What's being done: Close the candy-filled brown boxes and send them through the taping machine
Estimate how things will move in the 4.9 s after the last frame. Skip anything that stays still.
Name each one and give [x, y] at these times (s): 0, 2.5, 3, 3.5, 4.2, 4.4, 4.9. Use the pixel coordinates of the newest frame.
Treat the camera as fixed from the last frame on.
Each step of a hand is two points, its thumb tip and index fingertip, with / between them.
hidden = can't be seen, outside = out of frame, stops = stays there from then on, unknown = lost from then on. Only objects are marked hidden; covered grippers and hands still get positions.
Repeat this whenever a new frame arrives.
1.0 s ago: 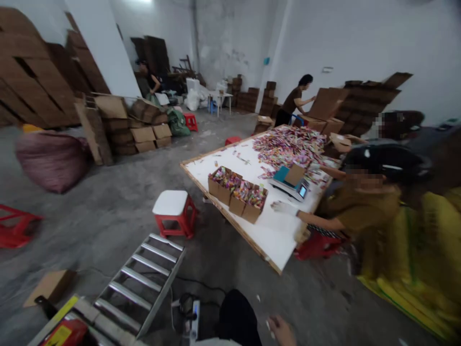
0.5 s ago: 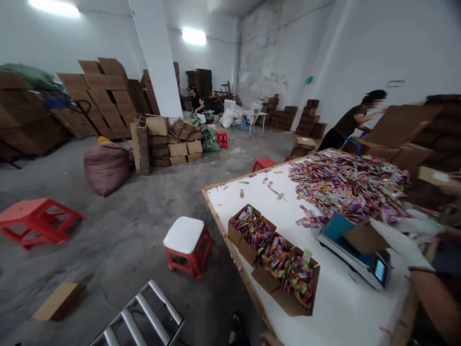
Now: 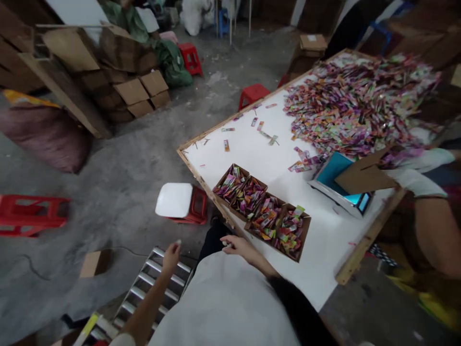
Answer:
candy-filled brown cardboard box: [232, 185] [183, 248] [155, 279] [162, 273] [160, 273] [157, 272] [156, 276]
right hand: [224, 247]/[219, 240] [149, 259]/[161, 267] [123, 291]/[127, 302] [148, 274]/[150, 281] [147, 285]/[147, 285] [148, 291]/[149, 288] [129, 296]/[120, 315]

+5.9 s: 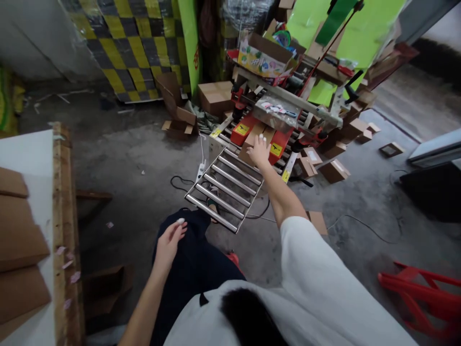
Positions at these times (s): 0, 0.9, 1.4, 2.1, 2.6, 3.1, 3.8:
candy-filled brown cardboard box: [20, 315] [20, 315] outside [232, 196] [227, 201] [226, 199] [232, 202]
right hand: [248, 148]/[256, 136] outside outside [252, 189]/[253, 178] [238, 197]/[238, 197] [240, 186]/[238, 180] [234, 210]/[240, 194]

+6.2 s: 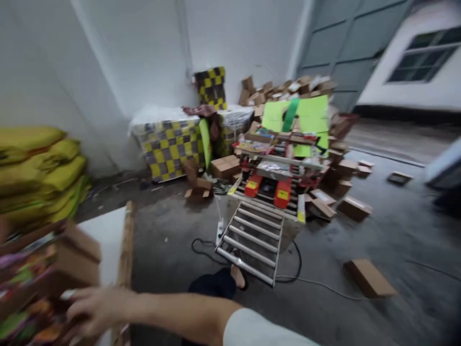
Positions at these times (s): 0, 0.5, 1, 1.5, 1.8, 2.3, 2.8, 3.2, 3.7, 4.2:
candy-filled brown cardboard box: [40, 317] [140, 253] [258, 240] [254, 239] [253, 241] [258, 242] [258, 243] [262, 245] [261, 235] [273, 195]
right hand: [77, 333]/[74, 330] [158, 270]/[163, 257] [276, 224]/[270, 217] [263, 229]/[264, 231] [255, 224]/[256, 225] [250, 241]/[249, 233] [247, 239]/[251, 238] [258, 231]/[264, 221] [251, 274]/[254, 237] [258, 193]/[260, 187]

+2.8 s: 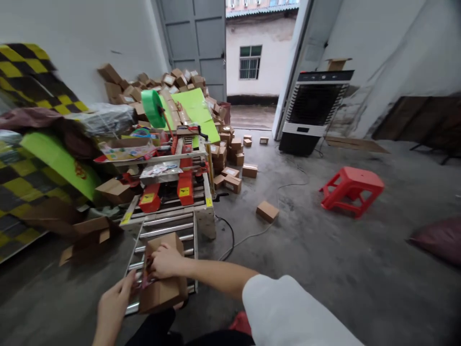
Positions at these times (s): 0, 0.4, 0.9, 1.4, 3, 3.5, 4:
candy-filled brown cardboard box: [163, 272] [166, 272] [163, 261] [162, 208] hidden hidden hidden
left hand: [138, 275]/[139, 284] [158, 264]/[155, 258] [154, 264]/[154, 258] outside unknown
right hand: [149, 279]/[155, 273] [156, 260]/[161, 243] [157, 323]/[149, 275] [143, 216]/[147, 205] unknown

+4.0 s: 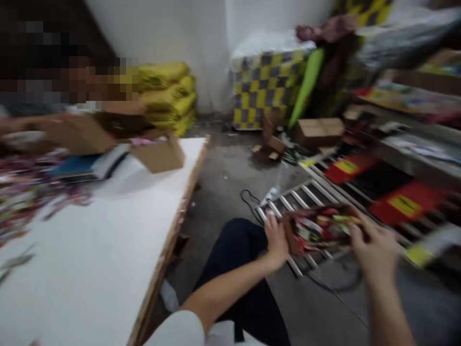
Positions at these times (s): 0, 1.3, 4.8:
left hand: [282, 227]/[277, 216] [306, 230]/[299, 195] unknown
right hand: [354, 219]/[355, 205] [325, 206]/[323, 205] unknown

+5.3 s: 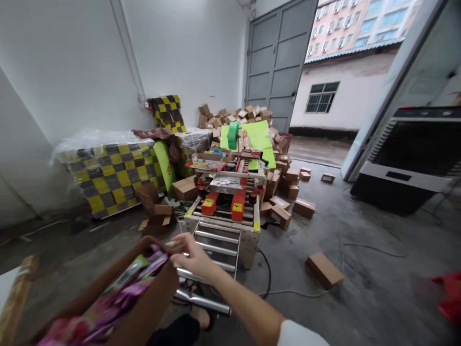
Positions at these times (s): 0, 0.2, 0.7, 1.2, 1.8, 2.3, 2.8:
candy-filled brown cardboard box: [119, 303] [194, 270] [211, 247] [203, 249] [204, 265] [201, 251] [209, 208]
right hand: [166, 263]/[169, 245] [214, 239]/[213, 228] [227, 247]/[223, 244] [219, 244]/[218, 243] [219, 250]/[223, 236] [200, 299]/[204, 260] [209, 229]/[210, 217]

